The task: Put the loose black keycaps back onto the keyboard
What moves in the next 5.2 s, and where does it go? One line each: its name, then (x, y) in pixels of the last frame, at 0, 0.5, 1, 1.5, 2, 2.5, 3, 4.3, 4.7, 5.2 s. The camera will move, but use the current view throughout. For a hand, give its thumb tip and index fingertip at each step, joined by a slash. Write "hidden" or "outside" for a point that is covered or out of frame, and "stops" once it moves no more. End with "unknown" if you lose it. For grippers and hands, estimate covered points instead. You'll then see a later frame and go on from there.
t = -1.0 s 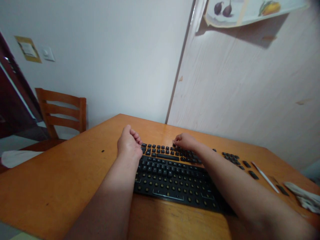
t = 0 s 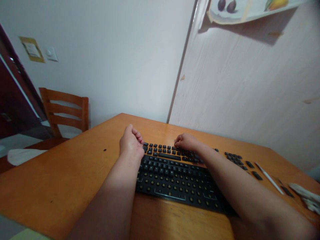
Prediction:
small black keycap: (176, 146) (177, 149) (181, 172) (178, 174) (177, 173) (176, 173) hidden hidden (177, 174) (177, 174)
right hand: (177, 146)/(176, 146) (178, 150)/(177, 150) (183, 176)/(179, 173) (181, 177)/(177, 174) (180, 176)/(178, 175) (182, 178)/(182, 182) (187, 193)/(176, 171) (187, 193)/(175, 172) (188, 183)/(183, 181) (187, 185)/(180, 183)

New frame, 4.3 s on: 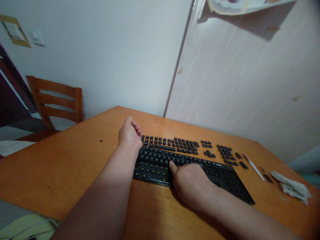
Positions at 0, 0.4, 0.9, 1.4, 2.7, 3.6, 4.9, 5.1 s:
left hand: (132, 117)/(134, 125) (131, 117)/(133, 125) (131, 117)/(134, 125) (136, 117)/(137, 125) (149, 116)/(147, 126) stops
right hand: (179, 180)/(169, 162) (181, 171)/(177, 170) (180, 172)/(174, 171) (179, 171)/(172, 169) (179, 138)/(178, 137) (176, 139)/(175, 138) stops

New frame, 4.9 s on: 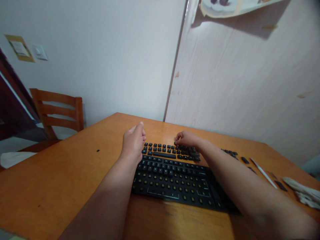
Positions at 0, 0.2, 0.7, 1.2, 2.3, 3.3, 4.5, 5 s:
small black keycap: (176, 143) (176, 143) (176, 143) (176, 144) (176, 144) (176, 144) (180, 172) (177, 174)
right hand: (177, 144)/(177, 143) (176, 143)/(177, 143) (176, 142)/(177, 143) (177, 145)/(177, 144) (177, 143)/(177, 144) (177, 145)/(177, 144) (182, 175)/(181, 175) (180, 177)/(181, 179)

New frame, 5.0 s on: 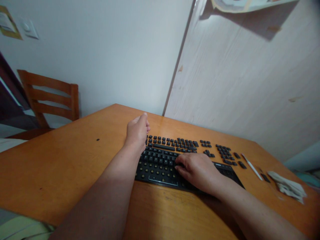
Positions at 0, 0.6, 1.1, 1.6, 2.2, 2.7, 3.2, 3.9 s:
left hand: (147, 113)/(147, 124) (148, 114)/(148, 125) (149, 114)/(148, 124) (149, 114)/(149, 125) (150, 114)/(149, 125) (151, 114)/(150, 125) (165, 120)/(160, 130) (176, 140)/(171, 143)
right hand: (179, 167)/(180, 169) (179, 166)/(182, 172) (182, 171)/(178, 168) (183, 177)/(174, 164) (186, 176)/(178, 171) (185, 174)/(181, 177) (209, 146)/(200, 141) (231, 159)/(236, 171)

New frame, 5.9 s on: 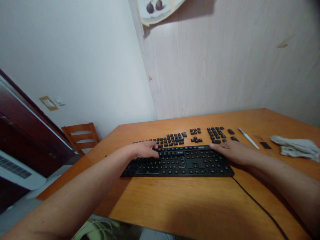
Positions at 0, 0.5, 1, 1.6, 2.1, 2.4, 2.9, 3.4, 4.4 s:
small black keycap: hidden hidden hidden hidden (162, 136) (162, 136) (162, 136) (167, 130) (167, 130)
left hand: (157, 157)/(157, 152) (158, 157)/(158, 152) (157, 158)/(158, 152) (157, 158)/(158, 153) (158, 137)/(157, 133) (161, 131)/(160, 131) (166, 135)/(166, 135) stops

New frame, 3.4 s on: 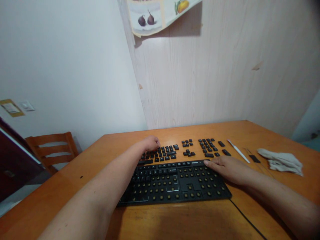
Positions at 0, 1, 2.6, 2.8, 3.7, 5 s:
small black keycap: (159, 147) (159, 147) (159, 146) (158, 146) (136, 209) hidden
left hand: (158, 148)/(159, 149) (157, 149)/(158, 148) (159, 148)/(159, 149) (158, 148)/(157, 149) (153, 179)/(153, 176) (154, 181)/(151, 184)

